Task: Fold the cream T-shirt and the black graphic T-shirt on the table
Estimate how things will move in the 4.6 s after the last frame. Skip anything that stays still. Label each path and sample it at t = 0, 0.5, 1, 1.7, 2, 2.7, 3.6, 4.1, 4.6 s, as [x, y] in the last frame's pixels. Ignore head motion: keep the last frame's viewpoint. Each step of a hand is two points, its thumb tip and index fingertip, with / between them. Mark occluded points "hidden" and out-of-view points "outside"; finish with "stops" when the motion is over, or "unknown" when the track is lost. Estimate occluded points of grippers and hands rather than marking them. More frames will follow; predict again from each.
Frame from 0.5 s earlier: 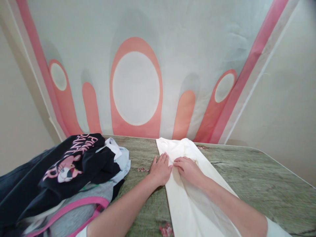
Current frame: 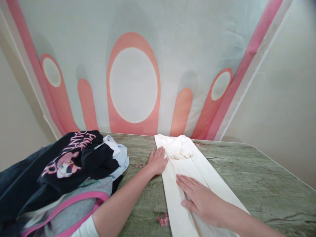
cream T-shirt: [186, 174] [183, 174] [179, 172] [180, 175] [182, 177] [182, 178] stops
left hand: [168, 158]/[165, 149] [165, 149]/[164, 143] [163, 147]/[164, 144] [165, 197]/[170, 182] [152, 183]/[158, 174] [155, 188]/[159, 177] [157, 186]/[161, 174] [157, 188]/[159, 181] [157, 191]/[157, 186]
right hand: [184, 203]/[176, 182] [186, 236]/[168, 208] [192, 176]/[188, 164] [186, 179]/[181, 169] [173, 181]/[168, 171] [170, 184]/[167, 172] [171, 186]/[166, 184] [173, 191]/[167, 190] [174, 187]/[171, 189]

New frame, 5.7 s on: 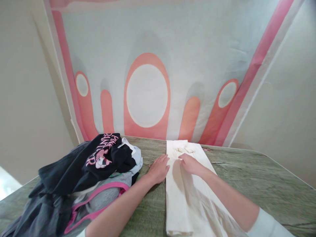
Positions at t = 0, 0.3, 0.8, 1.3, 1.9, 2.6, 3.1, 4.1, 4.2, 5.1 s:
left hand: [169, 167]/[171, 161] [173, 166]/[172, 157] [173, 166]/[172, 158] [174, 167]/[171, 158] [174, 167]/[171, 158] [173, 169]/[174, 161] [187, 201]/[185, 181] outside/[175, 234] outside/[174, 232] [161, 219]/[165, 217]
right hand: [182, 162]/[178, 159] [178, 155]/[178, 152] [179, 158]/[178, 153] [175, 164]/[175, 156] [179, 168]/[176, 160] [189, 196]/[182, 182] [192, 185]/[187, 173] [195, 182]/[193, 170] [194, 182]/[192, 170] [180, 205]/[176, 203]

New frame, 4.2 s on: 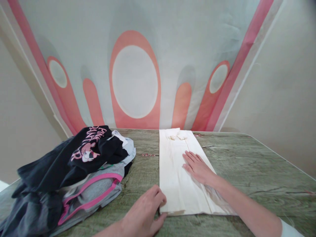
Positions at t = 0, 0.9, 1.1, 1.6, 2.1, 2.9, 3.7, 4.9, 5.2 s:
cream T-shirt: [182, 163] [179, 163] [179, 163] [179, 163] [177, 163] [177, 163] [179, 163] [177, 168] [178, 166]
left hand: [161, 215]/[164, 211] [152, 201]/[156, 199] [155, 214]/[157, 199] [155, 213]/[156, 212] [159, 175]/[163, 165] [167, 188]/[165, 168] [175, 165]/[171, 153] [165, 204]/[166, 181] [171, 152]/[168, 144]
right hand: [184, 166]/[183, 156] [170, 187]/[167, 186] [171, 186]/[166, 186] [177, 193]/[171, 195] [171, 203]/[162, 176] [172, 195]/[166, 170] [189, 161]/[189, 150] [195, 183]/[189, 170] [187, 152]/[189, 145]

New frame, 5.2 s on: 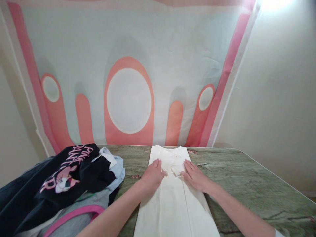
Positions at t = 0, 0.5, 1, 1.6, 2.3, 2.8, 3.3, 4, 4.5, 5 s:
cream T-shirt: [173, 190] [172, 187] [171, 185] [172, 182] [172, 183] [174, 186] stops
left hand: [165, 173]/[162, 164] [166, 171]/[161, 161] [166, 171]/[161, 161] [159, 161]/[162, 154] [154, 151]/[155, 146] [159, 156]/[158, 150] [164, 162]/[164, 157] [169, 170]/[169, 167] [168, 167]/[170, 165] [169, 168]/[172, 165]
right hand: [183, 173]/[184, 163] [181, 161]/[183, 155] [181, 153]/[183, 149] [170, 155]/[169, 148] [164, 164]/[163, 157] [173, 158]/[172, 153] [177, 158]/[174, 154] [175, 166]/[175, 167] stops

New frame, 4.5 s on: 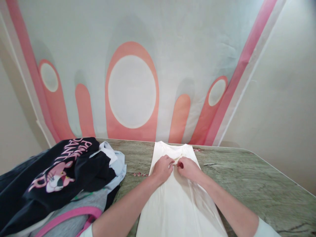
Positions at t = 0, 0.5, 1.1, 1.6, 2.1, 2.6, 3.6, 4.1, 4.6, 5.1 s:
left hand: [172, 165]/[175, 164] [173, 167]/[176, 164] [175, 170]/[181, 166] [176, 169]/[178, 161] [162, 158]/[162, 154] [167, 163]/[164, 154] [167, 170]/[165, 155] [173, 175]/[173, 169] [173, 165]/[173, 165] [164, 158]/[166, 155]
right hand: [181, 168]/[180, 168] [180, 166]/[179, 168] [185, 162]/[183, 164] [187, 160]/[185, 156] [179, 154]/[182, 156] [181, 154]/[181, 152] [179, 165]/[175, 165] [182, 159]/[178, 159] [181, 155]/[181, 152] [183, 154]/[183, 154]

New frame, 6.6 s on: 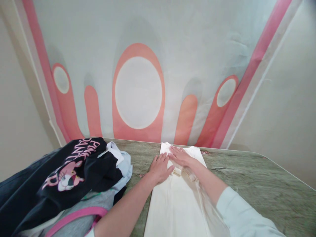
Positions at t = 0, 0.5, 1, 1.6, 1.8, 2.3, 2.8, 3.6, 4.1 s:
left hand: [174, 166]/[170, 156] [171, 163]/[169, 156] [171, 152]/[173, 149] unknown
right hand: [170, 155]/[170, 149] [182, 154]/[180, 151] [186, 154]/[186, 153] [187, 154]/[185, 151] [179, 159]/[176, 154] [184, 159]/[184, 152] [189, 156]/[188, 150] [194, 152]/[195, 148] [194, 153]/[193, 150]

